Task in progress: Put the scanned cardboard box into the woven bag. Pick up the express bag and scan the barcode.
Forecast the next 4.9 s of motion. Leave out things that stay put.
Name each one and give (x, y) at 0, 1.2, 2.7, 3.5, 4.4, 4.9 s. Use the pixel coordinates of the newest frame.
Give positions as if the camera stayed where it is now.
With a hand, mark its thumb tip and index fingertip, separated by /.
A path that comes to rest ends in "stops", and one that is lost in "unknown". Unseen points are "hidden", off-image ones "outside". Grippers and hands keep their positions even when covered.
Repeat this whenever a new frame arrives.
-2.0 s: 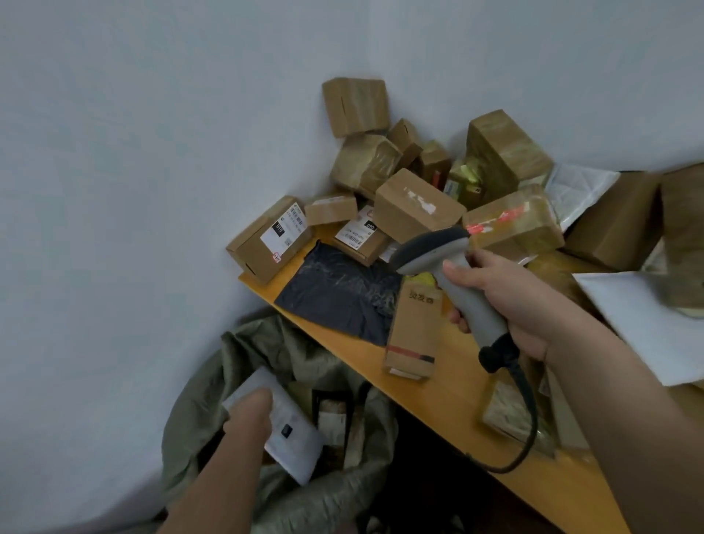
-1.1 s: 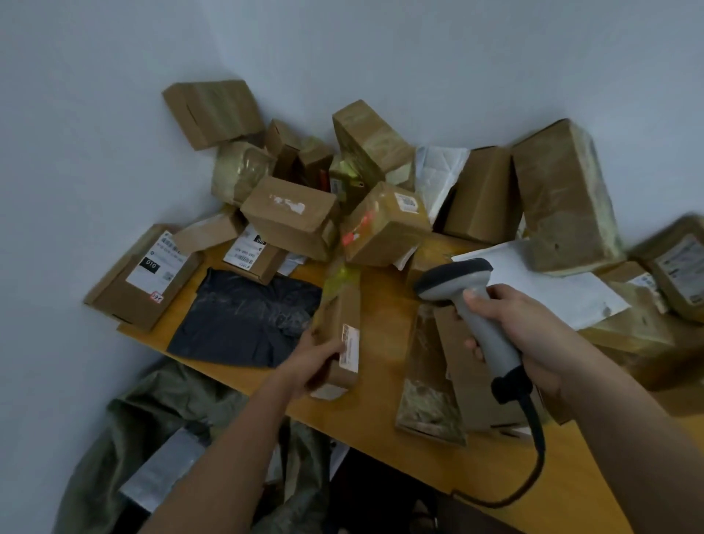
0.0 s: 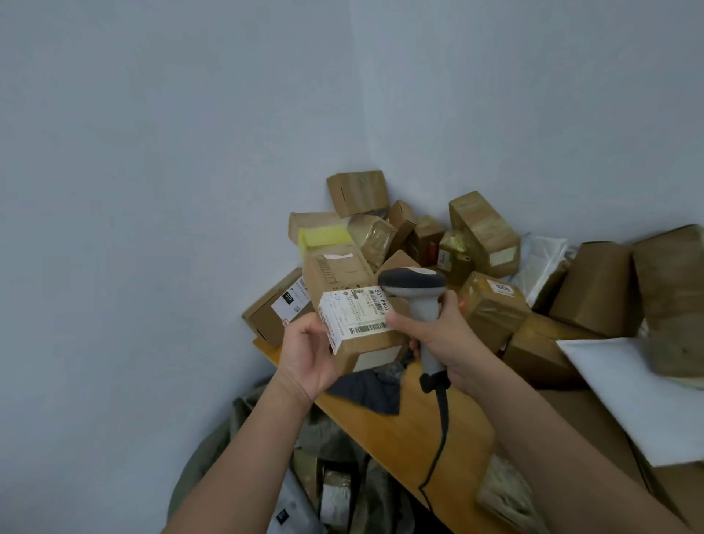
gray handheld barcode scanner: (424, 314) (458, 268) (449, 244) (349, 348) (684, 382) outside
long cardboard box with yellow tape: (341, 292) (322, 285) (295, 303) (246, 459) (271, 478) hidden
white padded express envelope: (644, 391) (644, 391) (644, 391) (644, 391) (644, 391) (673, 406)
left hand: (342, 326)/(366, 291) (336, 308)/(333, 303) (320, 316)/(314, 311) (266, 459)/(273, 461) (448, 367)/(451, 371) (606, 441)/(616, 419)
right hand: (385, 316)/(417, 293) (444, 244)/(440, 256) (430, 212)/(421, 224) (331, 332)/(332, 341) (661, 344)/(636, 349) outside

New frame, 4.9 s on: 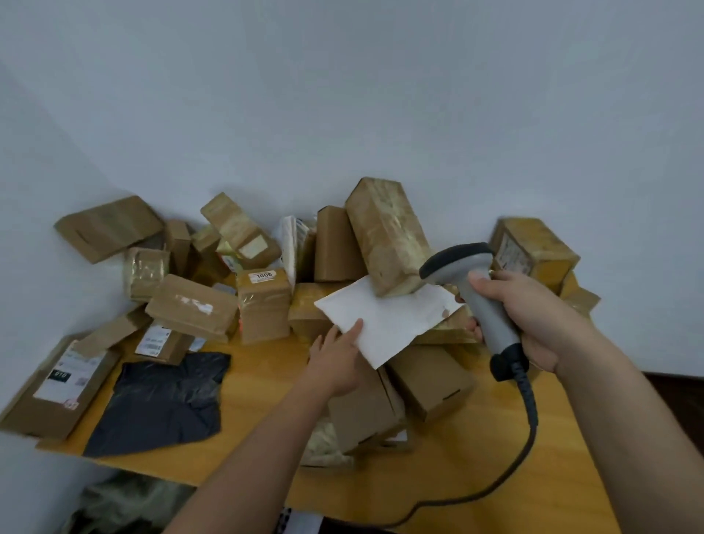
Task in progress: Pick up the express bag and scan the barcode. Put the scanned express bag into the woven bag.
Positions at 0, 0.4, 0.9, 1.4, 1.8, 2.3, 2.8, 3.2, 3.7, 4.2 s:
gray handheld barcode scanner: (480, 297) (473, 282) (417, 277) (387, 285) (427, 271) (377, 274) (418, 277) (362, 269) (340, 251) (357, 249)
white padded express envelope: (387, 316) (365, 308) (280, 286) (306, 273) (291, 277) (319, 307) (336, 284) (261, 280) (232, 283) (234, 286)
left hand: (352, 365)/(362, 343) (326, 312)/(329, 310) (227, 308)/(191, 289) (274, 319)/(262, 302) (225, 289)/(225, 278) (271, 250)/(266, 222) (291, 341)/(295, 323) (245, 331)/(238, 314) (226, 332)/(217, 317) (232, 334)/(223, 320)
right hand: (464, 273)/(459, 278) (459, 257)/(450, 269) (402, 253)/(397, 265) (353, 278)/(392, 273) (393, 268)/(434, 256) (346, 297)/(373, 263) (385, 277)/(412, 267) (349, 246)/(346, 256) (316, 221)/(310, 235) (335, 217)/(327, 231)

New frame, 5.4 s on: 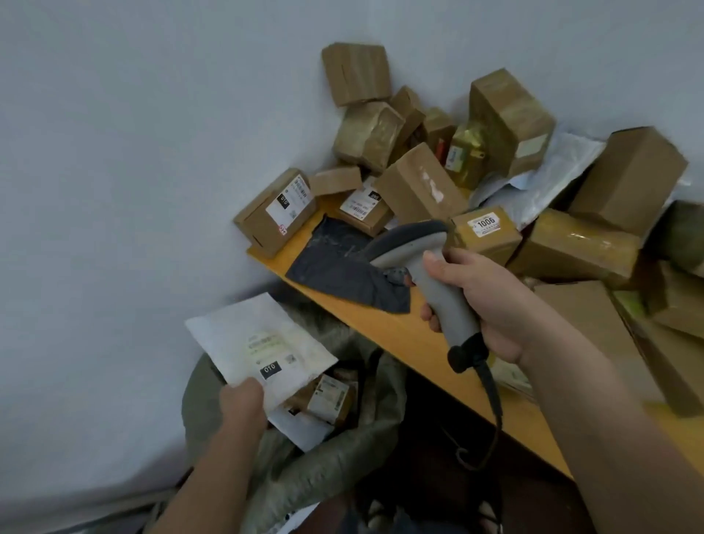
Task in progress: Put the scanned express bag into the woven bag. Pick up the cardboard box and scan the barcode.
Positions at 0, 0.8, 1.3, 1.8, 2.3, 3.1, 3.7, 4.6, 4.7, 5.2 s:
gray handheld barcode scanner: (435, 281) (646, 295) outside outside outside outside outside outside outside outside
white padded express envelope: (260, 347) (360, 409) stops
flat brown box with white label and red sticker: (600, 336) (600, 336) (594, 328) (577, 333) (640, 261) (676, 315) outside (557, 214) (552, 214) (546, 219)
left hand: (256, 391)/(252, 384) (376, 336)/(343, 335) (659, 359)/(557, 323) (634, 338)/(540, 326) (627, 270)/(633, 261) outside (696, 323)/(641, 271) (576, 255)/(545, 242) (570, 256)/(539, 244) (559, 261)/(531, 249)
right hand: (416, 251)/(408, 259) (640, 258)/(615, 264) outside outside outside outside outside outside outside outside

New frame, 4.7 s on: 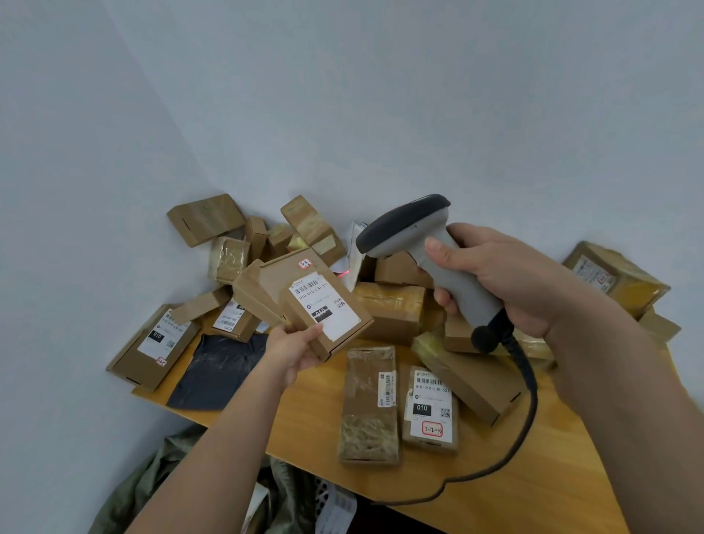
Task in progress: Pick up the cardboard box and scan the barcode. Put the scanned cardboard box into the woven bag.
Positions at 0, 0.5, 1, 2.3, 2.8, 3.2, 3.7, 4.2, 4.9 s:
gray handheld barcode scanner: (437, 257) (450, 249) (344, 324) (397, 349) (491, 349) (462, 329) (448, 307) (444, 302) (417, 273)
flat brown box with white label and red sticker: (312, 301) (318, 302) (226, 395) (190, 487) stops
long clear-taped box with small barcode label: (370, 404) (370, 404) (370, 404) (370, 404) (362, 395) (377, 368) (347, 320) (323, 308) (294, 311)
left hand: (323, 329)/(312, 324) (325, 334)/(316, 327) (220, 407)/(213, 424) (355, 428)/(348, 404) (401, 446)/(352, 408) (361, 446)/(342, 363) (306, 358)/(251, 330) (280, 345)/(280, 339) (266, 346)/(254, 340)
right hand: (418, 240)/(411, 245) (436, 229)/(426, 236) (322, 312)/(324, 314) (376, 333)/(388, 328) (470, 334)/(477, 332) (431, 320)/(457, 309) (417, 310)/(443, 293) (424, 286)/(435, 292) (401, 247)/(395, 269)

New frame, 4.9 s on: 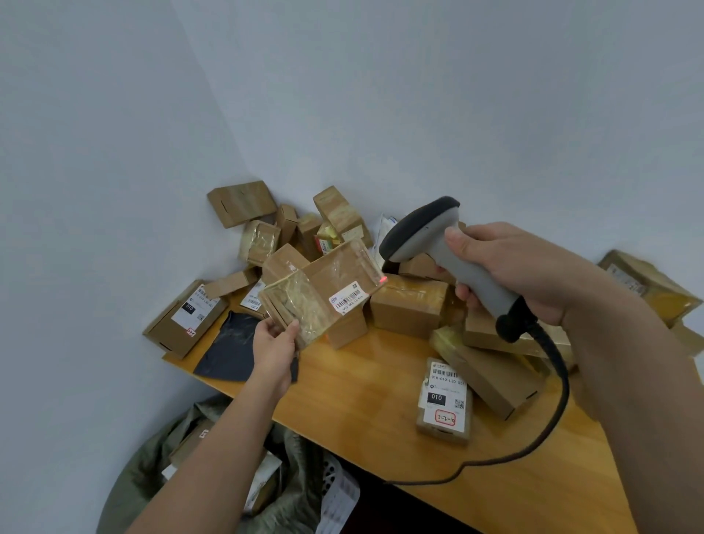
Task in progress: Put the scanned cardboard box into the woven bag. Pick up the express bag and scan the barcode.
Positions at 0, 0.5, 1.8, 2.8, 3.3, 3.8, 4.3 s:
gray handheld barcode scanner: (451, 253) (473, 248) (265, 346) (315, 344) (543, 343) (536, 334) (464, 281)
long clear-taped box with small barcode label: (322, 292) (334, 291) (180, 474) (179, 495) stops
small taped box with 010 label: (444, 401) (444, 401) (444, 401) (444, 401) (445, 390) (395, 381) (360, 321)
left hand: (295, 320)/(284, 314) (307, 320)/(296, 314) (193, 495)/(190, 486) (257, 409)/(258, 410) (475, 415)/(410, 387) (426, 386)/(393, 401) (376, 353)/(371, 343)
right hand: (439, 227)/(429, 249) (464, 221)/(455, 248) (248, 330)/(253, 342) (302, 329)/(306, 341) (529, 321)/(525, 325) (525, 314)/(518, 320) (452, 260)/(446, 269)

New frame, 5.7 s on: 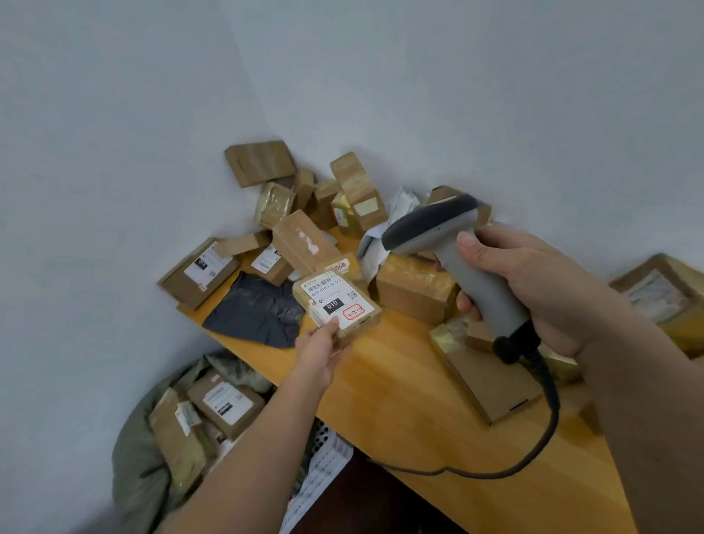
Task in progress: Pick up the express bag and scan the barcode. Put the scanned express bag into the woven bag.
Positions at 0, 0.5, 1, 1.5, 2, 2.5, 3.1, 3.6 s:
gray handheld barcode scanner: (462, 262) (295, 329) (252, 353) (303, 324) (509, 307) (591, 340) (517, 348) (469, 309)
small taped box with 010 label: (336, 303) (228, 423) (246, 429) (264, 438) stops
brown box with yellow-taped end and 060 label: (486, 372) (486, 372) (486, 372) (486, 372) (486, 372) (468, 375) (421, 370) (415, 296)
left hand: (339, 323)/(336, 324) (223, 445)/(227, 440) (226, 444)/(225, 429) (248, 384)/(251, 377) (434, 354)/(422, 343) (456, 377)/(416, 377) (440, 417)/(400, 353) (388, 298)/(421, 298)
right hand: (450, 231)/(435, 245) (277, 310)/(280, 319) (241, 335)/(246, 348) (290, 305)/(299, 312) (499, 280)/(496, 286) (573, 318)/(570, 320) (496, 341)/(504, 334) (443, 305)/(464, 292)

